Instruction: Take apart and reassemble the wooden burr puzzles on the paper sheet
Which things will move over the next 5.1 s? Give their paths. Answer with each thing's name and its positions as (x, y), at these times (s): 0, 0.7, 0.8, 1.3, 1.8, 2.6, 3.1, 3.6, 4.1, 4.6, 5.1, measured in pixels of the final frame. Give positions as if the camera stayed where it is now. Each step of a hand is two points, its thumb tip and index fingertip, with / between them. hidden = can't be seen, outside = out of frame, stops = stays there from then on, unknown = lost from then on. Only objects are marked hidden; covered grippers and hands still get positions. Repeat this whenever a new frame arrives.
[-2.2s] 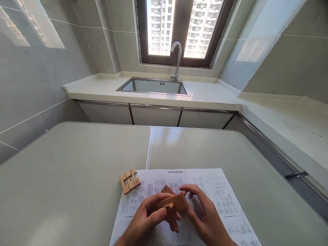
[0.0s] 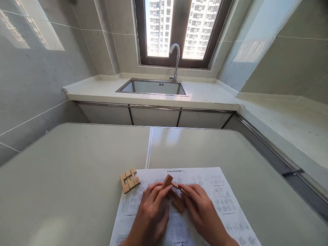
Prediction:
brown wooden puzzle piece with slot: (165, 185) (158, 180) (158, 180) (157, 180) (158, 179) (160, 180) (164, 184) (163, 183) (162, 184) (160, 183) hidden
brown wooden puzzle piece with notch: (180, 189) (177, 193) (178, 193) (178, 195) (177, 195) (184, 185) (185, 185) (183, 186) (183, 187) (178, 190) (175, 197)
brown wooden puzzle piece with slot: (175, 200) (171, 203) (171, 203) (169, 200) (169, 200) (178, 189) (179, 189) (176, 189) (175, 188) (171, 192) (169, 203)
left hand: (161, 204)/(174, 187) (163, 202)/(166, 182) (164, 201)/(166, 181) (163, 198)/(164, 181) (163, 199)/(164, 181) (163, 200)/(166, 182) (165, 203)/(170, 185) (165, 202)/(169, 183) (165, 202)/(167, 183) (163, 202)/(168, 180) (167, 215)/(172, 184)
right hand: (187, 196)/(177, 186) (182, 200)/(178, 192) (183, 199)/(179, 191) (182, 198)/(178, 196) (180, 206)/(177, 196) (183, 200)/(179, 191) (182, 200)/(179, 191) (181, 205)/(176, 194) (181, 202)/(177, 191) (180, 208)/(174, 195) (180, 212)/(171, 201)

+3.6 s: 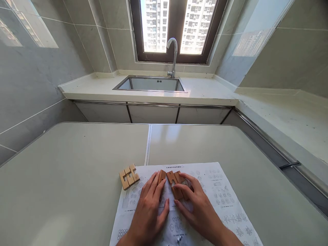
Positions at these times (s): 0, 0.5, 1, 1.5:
brown wooden puzzle piece with notch: (182, 182) (181, 182) (177, 185) (174, 192)
brown wooden puzzle piece with slot: (175, 184) (174, 184) (170, 188) (168, 198)
left hand: (164, 198)/(168, 179) (164, 197)/(166, 179) (162, 198)/(167, 176) (166, 210)/(171, 180)
right hand: (180, 200)/(175, 189) (180, 197)/(176, 187) (179, 203)/(172, 191) (179, 207)/(170, 197)

